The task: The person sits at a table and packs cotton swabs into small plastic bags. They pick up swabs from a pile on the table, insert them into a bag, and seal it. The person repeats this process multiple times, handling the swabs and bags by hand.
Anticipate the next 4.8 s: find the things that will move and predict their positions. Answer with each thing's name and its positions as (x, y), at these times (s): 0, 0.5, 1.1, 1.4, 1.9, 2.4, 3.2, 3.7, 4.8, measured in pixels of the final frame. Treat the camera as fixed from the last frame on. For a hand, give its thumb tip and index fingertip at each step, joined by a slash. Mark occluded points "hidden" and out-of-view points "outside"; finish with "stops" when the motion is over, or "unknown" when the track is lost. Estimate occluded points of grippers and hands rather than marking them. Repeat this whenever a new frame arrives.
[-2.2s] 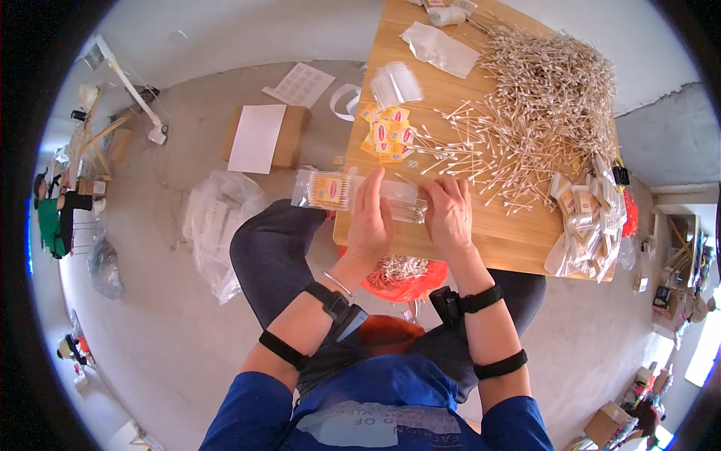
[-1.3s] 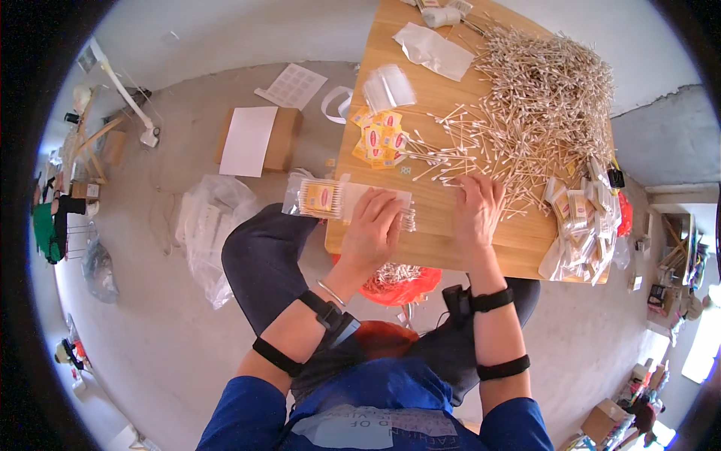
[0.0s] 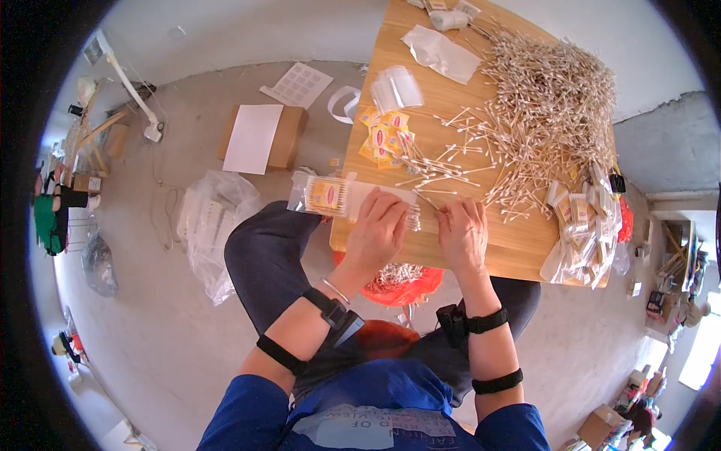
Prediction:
bunch of cotton swabs: (410, 218) (410, 217) (404, 216) (403, 216) (401, 213) (400, 214) (398, 215) (396, 212) (395, 210)
single cotton swab: hidden hidden hidden hidden (422, 215) (420, 238) (416, 256) hidden hidden
left hand: (404, 217)/(405, 206) (403, 216)/(404, 207) (387, 206)/(382, 183) (388, 207)/(383, 183) (411, 210)/(403, 194) (421, 239)/(422, 222) (396, 281)/(391, 282) (380, 243)/(386, 229) (381, 212)/(375, 183)
right hand: (439, 216)/(444, 209) (428, 205)/(432, 201) (430, 204)/(430, 199) (429, 205)/(431, 199) (424, 219)/(431, 215) (421, 251)/(430, 248) (423, 272)/(416, 275) (418, 202)/(417, 197) (423, 200)/(424, 194)

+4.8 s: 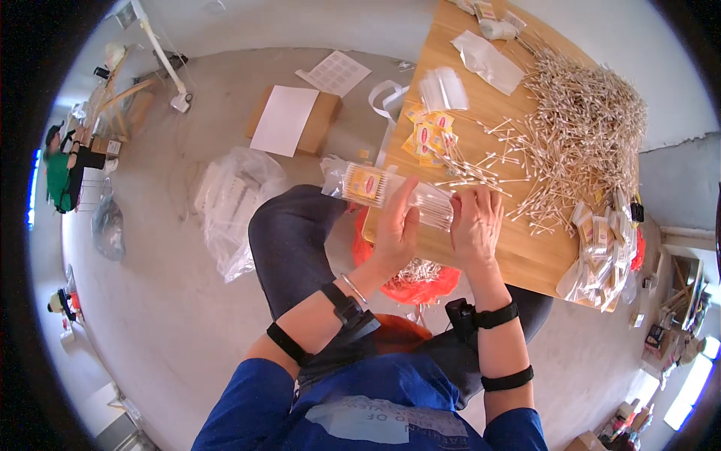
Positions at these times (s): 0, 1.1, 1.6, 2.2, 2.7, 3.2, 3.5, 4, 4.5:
left hand: (415, 209)/(413, 179) (411, 201)/(412, 175) (411, 202)/(410, 174) (415, 195)/(414, 168) (414, 195)/(416, 170) (400, 192)/(413, 169) (401, 191)/(412, 170) (404, 194)/(413, 169) (411, 196)/(419, 170)
right hand: (456, 202)/(458, 196) (405, 246)/(434, 203) (416, 235)/(447, 197) (442, 217)/(453, 189) (456, 205)/(454, 187) (473, 207)/(480, 191) (473, 199)/(474, 192) (460, 201)/(459, 186) (439, 205)/(441, 185)

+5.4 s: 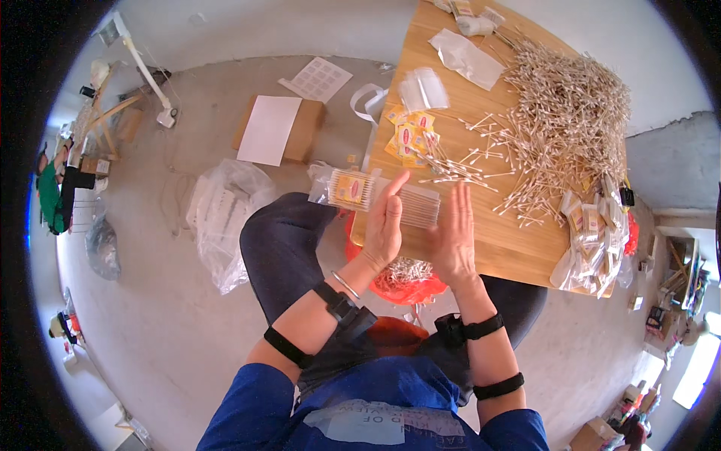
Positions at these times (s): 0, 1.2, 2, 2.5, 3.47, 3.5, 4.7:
bunch of cotton swabs: (418, 207) (411, 200) (409, 201) (411, 200) (412, 197) stops
left hand: (394, 197)/(405, 174) (411, 242)/(412, 222) (409, 239)/(413, 216) (411, 236)/(412, 213) (408, 229)/(412, 200) (408, 228)/(412, 200) (406, 223)/(411, 189)
right hand: (428, 223)/(453, 188) (404, 237)/(427, 191) stops

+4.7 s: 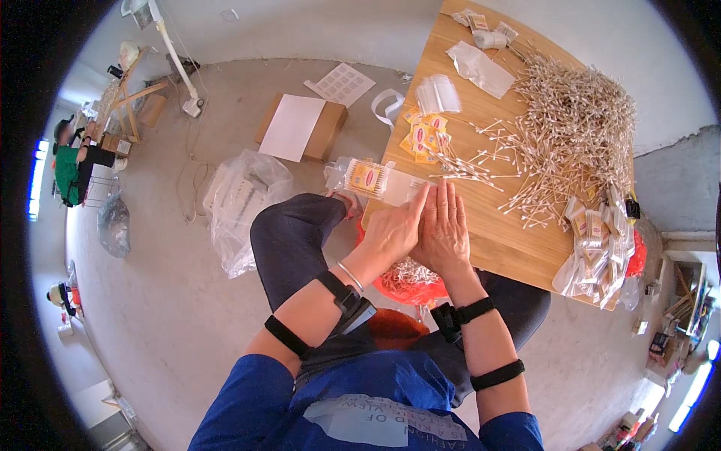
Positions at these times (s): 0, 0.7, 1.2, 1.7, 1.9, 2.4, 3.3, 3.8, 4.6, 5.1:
bunch of cotton swabs: (419, 191) (422, 194) (422, 198) (418, 198) (417, 197) (413, 199) (377, 186) (374, 182) hidden hidden
left hand: (413, 217)/(421, 185) (411, 214)/(418, 188) (413, 194)/(411, 168) (401, 185)/(413, 168) (402, 187)/(413, 168) (376, 172)/(375, 147) (355, 164)/(359, 149) (341, 160)/(361, 145) (383, 183)/(377, 157) (425, 207)/(432, 184)
right hand: (411, 225)/(434, 187) (406, 234)/(433, 191) (391, 239)/(433, 193) (384, 237)/(429, 195) (382, 235)/(428, 194) (376, 238)/(427, 194) (350, 221)/(396, 178) (402, 181)/(422, 152) (450, 183)/(461, 156) (450, 220)/(455, 198)

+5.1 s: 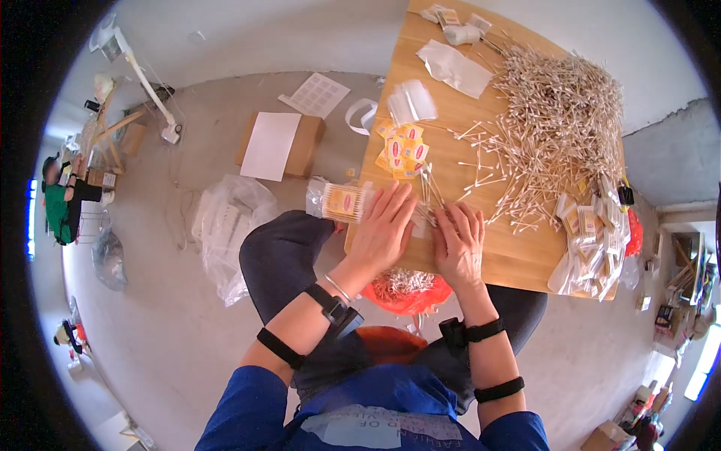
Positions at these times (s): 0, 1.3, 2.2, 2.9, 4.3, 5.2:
small bunch of cotton swabs: (426, 212) (420, 217) (420, 230) (419, 230) (410, 230) (410, 230)
left hand: (409, 223)/(414, 199) (414, 238)/(400, 198) (412, 237)/(415, 219) (410, 233)/(403, 198) (457, 298)/(457, 297) (449, 294)/(455, 293)
right hand: (437, 232)/(440, 209) (444, 215)/(449, 208) (458, 219)/(460, 208) (451, 223)/(454, 217) (450, 310)/(441, 307) (447, 308)/(438, 313)

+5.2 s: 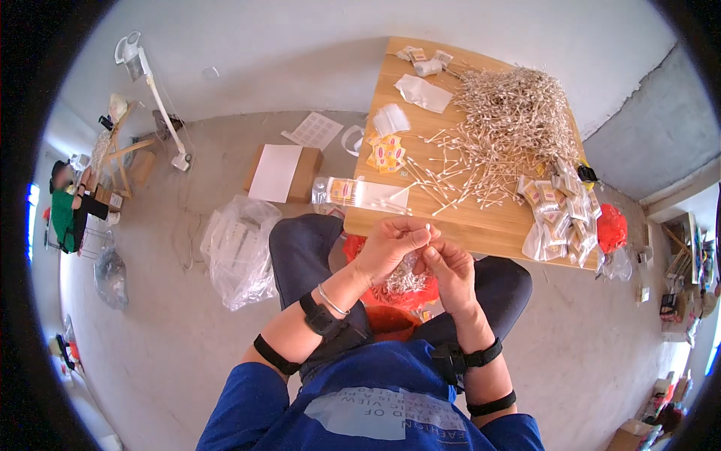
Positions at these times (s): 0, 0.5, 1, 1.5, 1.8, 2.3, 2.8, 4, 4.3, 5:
single cotton swab: (429, 235) (404, 265) hidden hidden hidden hidden hidden hidden hidden hidden
single cotton swab: hidden hidden hidden hidden hidden hidden hidden (430, 230) (428, 230) (411, 218)
left hand: (423, 233)/(430, 237) (405, 260)/(408, 263) (386, 230)/(379, 213) (401, 223)/(398, 192) (402, 224)/(399, 198) (403, 225)/(402, 208) (403, 225)/(402, 209) (403, 221)/(400, 202) (402, 222)/(399, 200) (400, 225)/(402, 206)
right hand: (425, 248)/(419, 257) (406, 272)/(401, 279) (417, 230)/(422, 229) (417, 215)/(411, 201) (413, 212)/(410, 201) (455, 223)/(453, 209) (444, 212)/(446, 206) (425, 252)/(425, 246) (441, 237)/(440, 227) (422, 225)/(417, 213)

